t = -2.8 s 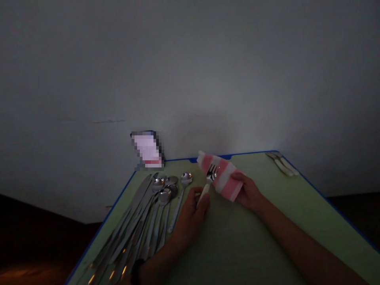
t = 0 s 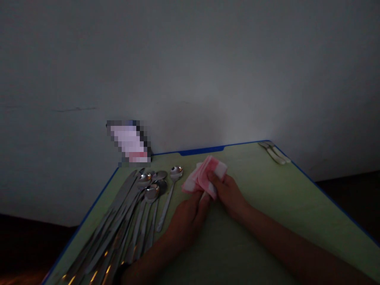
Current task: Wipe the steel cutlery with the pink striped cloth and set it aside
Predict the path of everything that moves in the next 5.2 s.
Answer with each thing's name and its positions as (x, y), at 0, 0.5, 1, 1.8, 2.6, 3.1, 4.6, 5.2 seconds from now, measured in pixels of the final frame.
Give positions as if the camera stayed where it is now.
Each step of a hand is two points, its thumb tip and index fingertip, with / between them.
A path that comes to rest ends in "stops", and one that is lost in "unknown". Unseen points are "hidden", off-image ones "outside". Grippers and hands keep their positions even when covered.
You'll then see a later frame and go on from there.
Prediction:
steel fork with white handle: (205, 195) (207, 191) (205, 194) (208, 188) (208, 188) (209, 188) (211, 192) (204, 191)
pink and white striped cloth: (206, 177) (209, 172) (207, 175) (210, 167) (210, 168) (210, 167) (210, 172) (205, 176)
left hand: (209, 197)/(214, 198) (209, 198)/(214, 196) (208, 197)/(214, 198) (209, 197)/(214, 193) (208, 199)/(213, 195) (208, 198)/(212, 203) (213, 206)/(214, 202) (208, 199)/(211, 200)
right hand: (210, 174)/(207, 182) (215, 168)/(214, 178) (208, 175)/(205, 175) (216, 168)/(211, 175) (219, 164)/(215, 171) (219, 171)/(217, 168) (218, 166)/(217, 178) (217, 168)/(209, 174)

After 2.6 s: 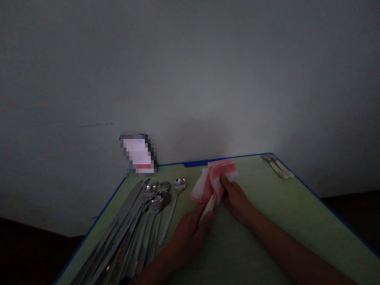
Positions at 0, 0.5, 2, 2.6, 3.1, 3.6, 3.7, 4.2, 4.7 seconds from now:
steel fork with white handle: (211, 202) (212, 202) (214, 205) (207, 205) (213, 198) (213, 212) (213, 213) (213, 216) (208, 209)
pink and white striped cloth: (214, 180) (214, 180) (213, 185) (208, 189) (218, 187) (210, 192) (208, 193) (208, 194) (205, 189)
left hand: (211, 213)/(216, 209) (211, 213)/(215, 217) (215, 221)/(217, 216) (211, 213)/(214, 214) (211, 214)/(212, 224) (215, 222)/(217, 225) (216, 224)/(217, 226) (216, 226)/(217, 228) (211, 216)/(212, 228)
right hand: (222, 177)/(218, 184) (222, 184)/(221, 180) (221, 179)/(220, 191) (220, 181)/(212, 187) (233, 177)/(224, 177) unknown

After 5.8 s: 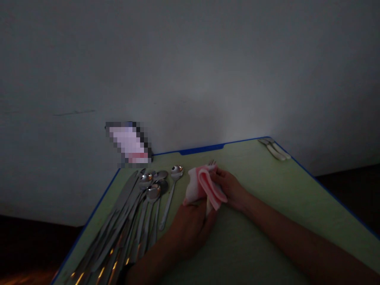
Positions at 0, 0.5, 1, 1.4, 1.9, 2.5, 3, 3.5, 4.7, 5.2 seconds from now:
steel fork with white handle: (210, 203) (210, 204) (209, 199) (209, 198) (213, 188) (217, 195) (225, 196) (233, 198) (221, 203) (220, 209)
pink and white striped cloth: (204, 185) (205, 182) (206, 179) (208, 176) (213, 172) (237, 208) (237, 223) (258, 204) (245, 213) (247, 222)
left hand: (216, 212)/(215, 211) (214, 212)/(212, 214) (213, 208)/(216, 211) (214, 207)/(210, 220) (210, 201)/(208, 214) (205, 196)/(203, 209) (214, 211)/(211, 224) (211, 202)/(206, 221) (212, 206)/(210, 220) (217, 217)/(213, 218)
right hand: (208, 175)/(206, 174) (213, 168)/(207, 171) (216, 166)/(208, 174) (217, 166)/(211, 173) (220, 162)/(216, 168) (225, 201)/(229, 203) (224, 218)/(229, 221) (249, 203)/(241, 201) (229, 212)/(237, 208) (229, 220)/(237, 214)

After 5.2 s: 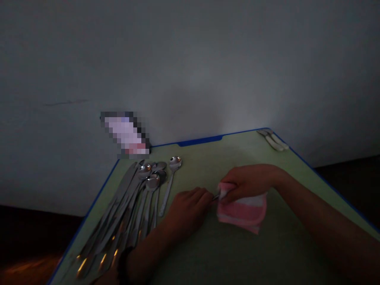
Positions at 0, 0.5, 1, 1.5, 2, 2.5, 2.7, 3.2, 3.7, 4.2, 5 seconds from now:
steel fork with white handle: (217, 197) (215, 196) (221, 192) (208, 190) (209, 189) (218, 195) (227, 184) (233, 178) (220, 196) (215, 198) (217, 189)
pink and white striped cloth: (242, 208) (239, 206) (248, 199) (229, 202) (230, 204) (245, 202) (255, 191) (263, 182) (247, 203) (241, 208) (245, 202)
left hand: (213, 204)/(210, 205) (212, 203)/(209, 207) (213, 193)/(210, 209) (205, 185)/(203, 209) (208, 187)/(204, 207) (212, 192)/(208, 211) (208, 186)/(204, 207) (210, 193)/(212, 189) (211, 196)/(214, 195) (213, 198)/(216, 199) (213, 196)/(212, 186)
right hand: (225, 206)/(233, 201) (221, 205)/(231, 204) (231, 198)/(238, 197) (216, 200)/(221, 191) (210, 201)/(219, 193) (226, 199)/(237, 200) (237, 188)/(245, 191) (239, 174)/(244, 182) (226, 198)/(239, 204) (219, 203)/(232, 204) (224, 198)/(230, 201)

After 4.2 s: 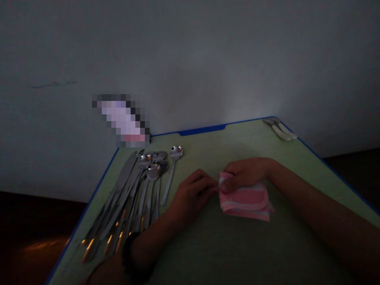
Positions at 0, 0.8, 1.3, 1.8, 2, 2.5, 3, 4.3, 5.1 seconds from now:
steel fork with white handle: (218, 188) (220, 179) (218, 176) (218, 175) (218, 174) (218, 174) (218, 174) (219, 177) (220, 177)
pink and white striped cloth: (245, 199) (249, 192) (245, 189) (243, 190) (243, 189) (243, 189) (244, 190) (246, 190) (247, 190)
left hand: (216, 188)/(219, 188) (216, 186)/(215, 176) (215, 184)/(215, 175) (212, 182)/(214, 176) (211, 180)/(213, 176) (210, 180)/(212, 176) (211, 180)/(213, 177) stops
right hand: (222, 193)/(235, 195) (228, 189)/(233, 191) (224, 182)/(232, 186) (224, 183)/(228, 186) (224, 183)/(228, 186) (224, 183)/(229, 186) (225, 183)/(230, 186) (226, 185)/(229, 188) (226, 186)/(230, 188)

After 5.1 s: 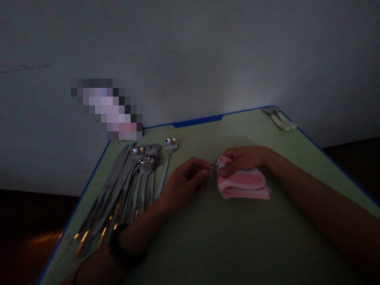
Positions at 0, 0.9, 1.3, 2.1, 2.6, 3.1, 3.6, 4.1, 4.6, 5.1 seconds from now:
steel fork with white handle: (215, 169) (215, 169) (215, 168) (219, 177) (232, 170) (221, 164) (217, 174) (212, 184) (222, 181) (214, 193)
pink and white striped cloth: (243, 181) (243, 181) (243, 181) (250, 186) (270, 178) (234, 162) (236, 202) (244, 192) (255, 185) (245, 195)
left hand: (208, 173)/(209, 170) (208, 172)/(210, 169) (210, 174)/(210, 170) (211, 178)/(208, 187) (208, 176)/(206, 185) (207, 174)/(205, 193) (210, 186)/(207, 190) (213, 189)/(207, 192) (219, 196)/(208, 191) (217, 198)/(211, 192)
right hand: (222, 177)/(226, 180) (222, 177)/(224, 180) (222, 177)/(225, 180) (227, 187)/(233, 183) (251, 178)/(254, 172) (233, 169)/(237, 168) (221, 191)/(228, 193) (225, 192)/(227, 188) (233, 186)/(243, 185) (222, 197)/(230, 195)

